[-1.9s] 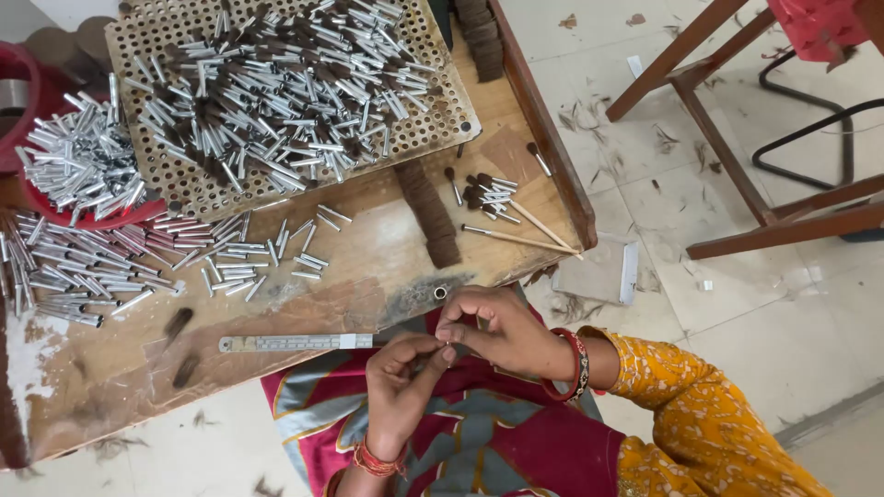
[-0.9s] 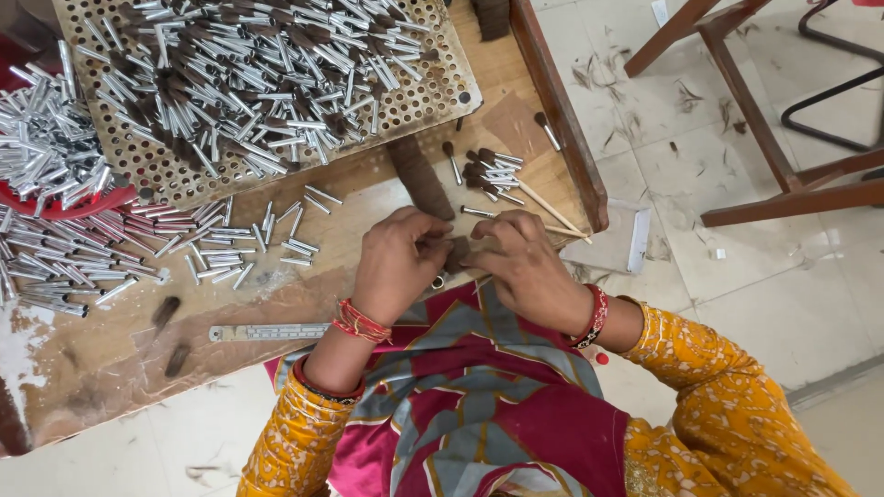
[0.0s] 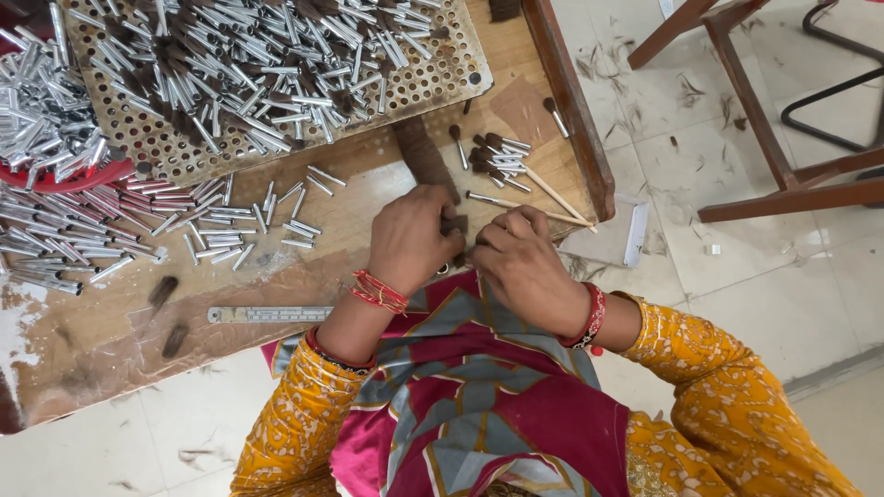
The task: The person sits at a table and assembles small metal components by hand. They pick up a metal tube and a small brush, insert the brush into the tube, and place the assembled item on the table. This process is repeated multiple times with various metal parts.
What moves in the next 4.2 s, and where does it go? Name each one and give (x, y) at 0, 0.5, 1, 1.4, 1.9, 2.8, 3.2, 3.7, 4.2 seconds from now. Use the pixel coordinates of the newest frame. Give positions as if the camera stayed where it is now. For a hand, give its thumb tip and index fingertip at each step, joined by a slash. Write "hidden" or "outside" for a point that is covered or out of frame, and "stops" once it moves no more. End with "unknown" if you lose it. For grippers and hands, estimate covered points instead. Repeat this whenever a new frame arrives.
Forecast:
tuft of brown bristles: (466, 255) (461, 258) (455, 290) (470, 304) (409, 315) (441, 275) (446, 278) (442, 267) (442, 263)
left hand: (456, 240)/(447, 216) (409, 253)/(392, 240) (450, 303)/(443, 282) (453, 305)/(455, 305) (436, 295)/(436, 298) (442, 281)/(441, 260) (446, 289)/(423, 246) (438, 289)/(408, 231) (322, 256)/(321, 243)
right hand: (479, 268)/(476, 261) (486, 271)/(469, 254) (483, 301)/(471, 281) (476, 323)/(462, 290) (480, 289)/(475, 279) (466, 284)/(453, 246) (465, 299)/(448, 265) (460, 275)/(455, 254) (455, 271)/(446, 251)

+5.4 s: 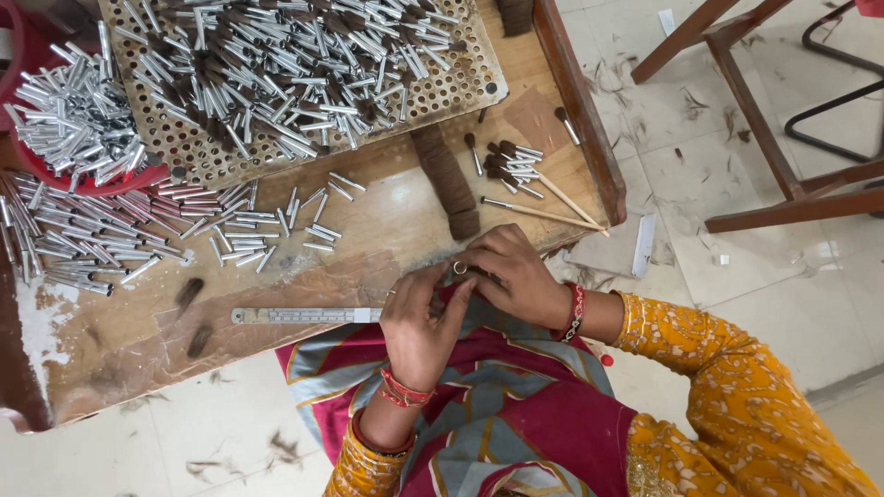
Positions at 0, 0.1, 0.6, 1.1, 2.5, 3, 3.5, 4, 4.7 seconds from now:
tuft of brown bristles: (460, 268) (461, 271) (458, 269) (451, 279) (477, 302) (465, 317) (471, 306) (473, 302) (473, 311)
silver metal tube: hidden hidden hidden hidden hidden hidden hidden (440, 297) (472, 318)
left hand: (467, 284)/(445, 265) (469, 285)/(445, 267) (456, 280)/(446, 270) (453, 282)/(445, 270) (457, 312)/(462, 309) (464, 321)/(467, 313) (341, 254)/(337, 249) (430, 301)/(429, 289) (457, 311)/(455, 303)
right hand: (473, 285)/(461, 264) (473, 286)/(460, 263) (471, 289)/(457, 259) (461, 281)/(452, 266) (515, 289)/(503, 283) (486, 335)/(470, 318) (488, 310)/(473, 301) (490, 308)/(479, 299) (493, 320)/(488, 305)

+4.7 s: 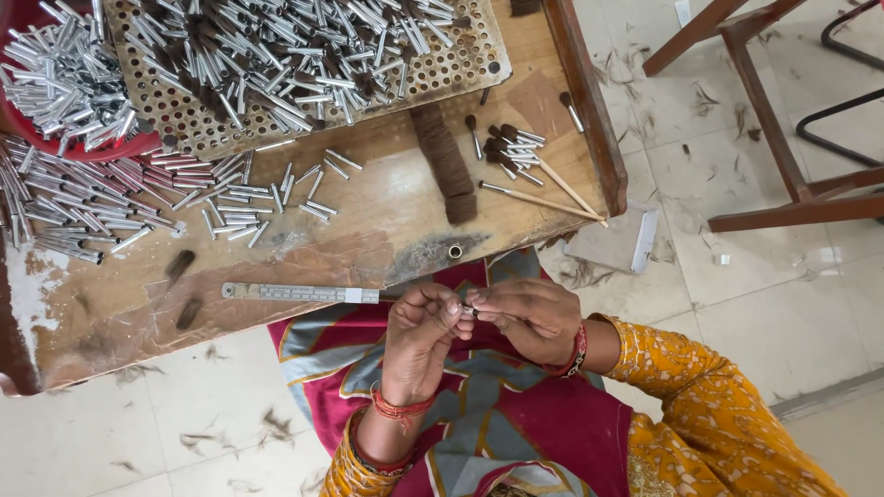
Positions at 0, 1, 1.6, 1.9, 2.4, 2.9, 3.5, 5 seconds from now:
metal-tipped wooden stick: (540, 200) (540, 200) (540, 200) (540, 200) (540, 200) (540, 200) (480, 276) (523, 203)
silver metal tube: (467, 312) (463, 304) (463, 305) (463, 305) (465, 303) (445, 285) (419, 265) (460, 280)
left hand: (452, 304)/(450, 296) (448, 302)/(445, 296) (447, 302)/(445, 297) (449, 306)/(445, 298) (449, 308)/(444, 299) (441, 289)/(439, 279) (417, 268)/(417, 259) (466, 301)/(460, 289)
right hand: (488, 315)/(484, 299) (479, 320)/(465, 292) (492, 322)/(475, 296) (485, 323)/(478, 294) (480, 325)/(478, 280) (500, 276)/(498, 256) (501, 289)/(481, 275) (468, 289)/(467, 280)

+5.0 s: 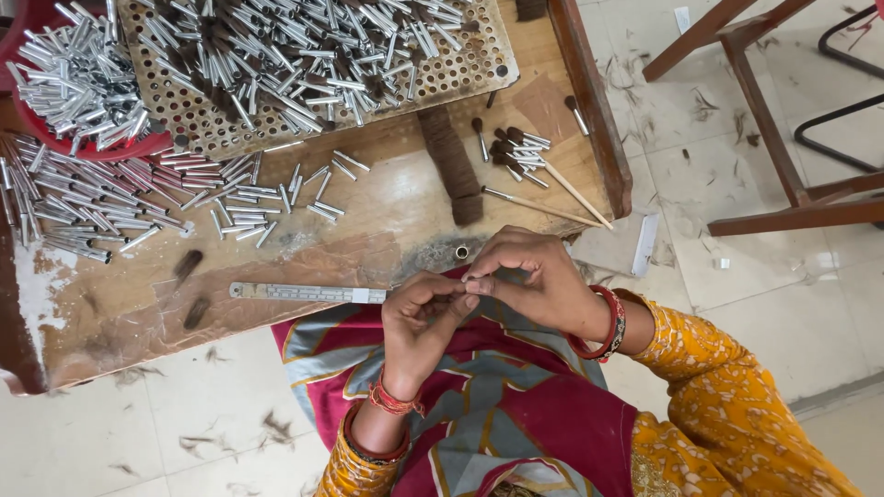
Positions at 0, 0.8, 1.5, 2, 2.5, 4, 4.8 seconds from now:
silver metal tube: (466, 280) (459, 293) (408, 292) (402, 290) (516, 167) hidden hidden
tuft of brown bristles: hidden hidden hidden hidden (470, 212) (481, 232) (477, 252)
left hand: (471, 300)/(465, 289) (461, 312)/(461, 309) (363, 305)/(350, 286) (364, 304)/(352, 284) (389, 266)/(380, 249) (470, 235)/(463, 218) (431, 243)/(417, 236)
right hand: (474, 289)/(474, 280) (470, 302)/(472, 292) (419, 300)/(405, 289) (412, 303)/(395, 292) (528, 182)/(521, 165) (497, 256)/(489, 243) (502, 270)/(485, 252)

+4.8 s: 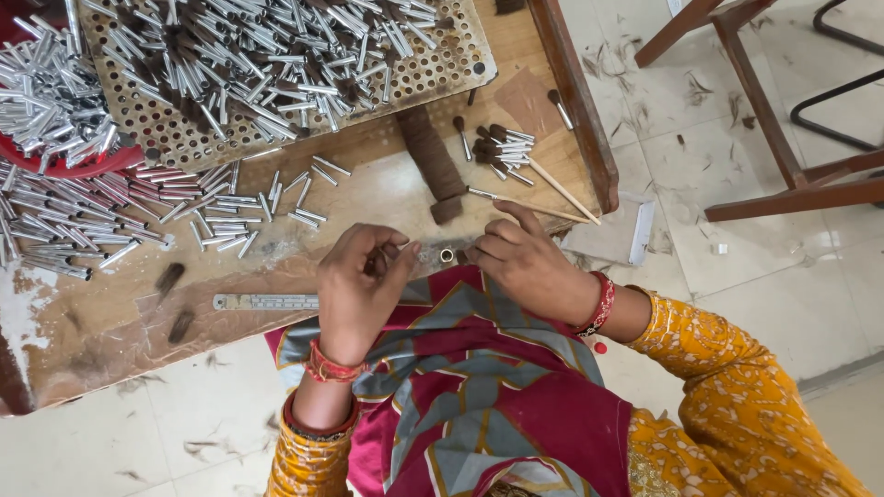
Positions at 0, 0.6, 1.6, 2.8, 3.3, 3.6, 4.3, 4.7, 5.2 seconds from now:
small brass cup mould: (446, 255) (446, 255) (454, 262) (456, 273) (457, 259) (457, 255) (452, 259) stops
tuft of brown bristles: (464, 255) (472, 298) (447, 276) (456, 272) (459, 257) (459, 254) (453, 259) stops
left hand: (415, 249)/(401, 243) (465, 298)/(466, 293) (448, 272)/(443, 253) (452, 284)/(427, 246) (411, 274)/(401, 239) (296, 235)/(297, 234) (433, 281)/(421, 264) (455, 274)/(435, 256) (449, 270)/(439, 257)
right hand: (490, 272)/(473, 254) (492, 311)/(481, 290) (483, 265)/(476, 255) (474, 296)/(456, 261) (466, 271)/(459, 254) stops

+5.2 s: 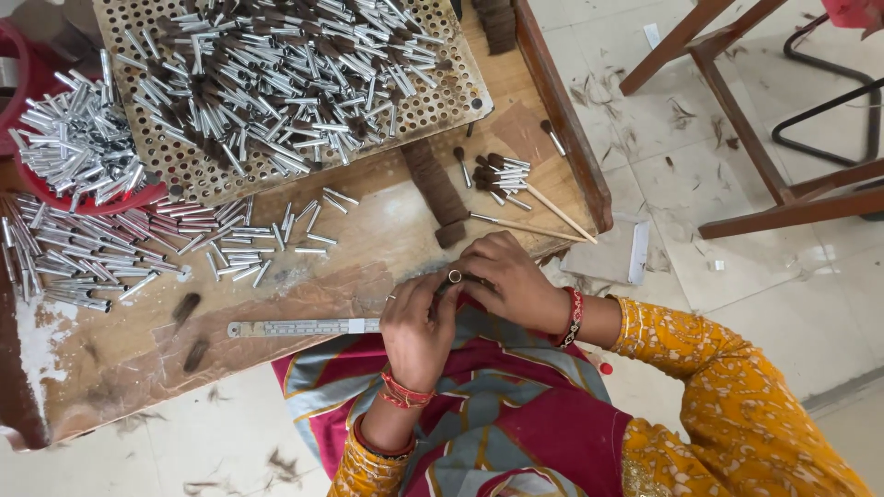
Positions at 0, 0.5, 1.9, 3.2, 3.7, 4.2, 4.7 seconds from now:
tuft of brown bristles: (454, 276) (451, 277) (472, 303) (470, 308) stops
silver metal tube: hidden hidden hidden hidden (451, 317) (471, 318) (463, 310)
left hand: (454, 284)/(443, 271) (452, 284)/(446, 273) (460, 310)/(468, 309) (307, 250)/(305, 247) (445, 311)/(441, 297) (452, 312)/(452, 307) (448, 304)/(446, 303)
right hand: (467, 288)/(457, 269) (462, 286)/(450, 265) (489, 302)/(481, 296) (484, 315)/(474, 305) (485, 317)/(476, 307) (490, 319)/(480, 310) (482, 318)/(473, 304)

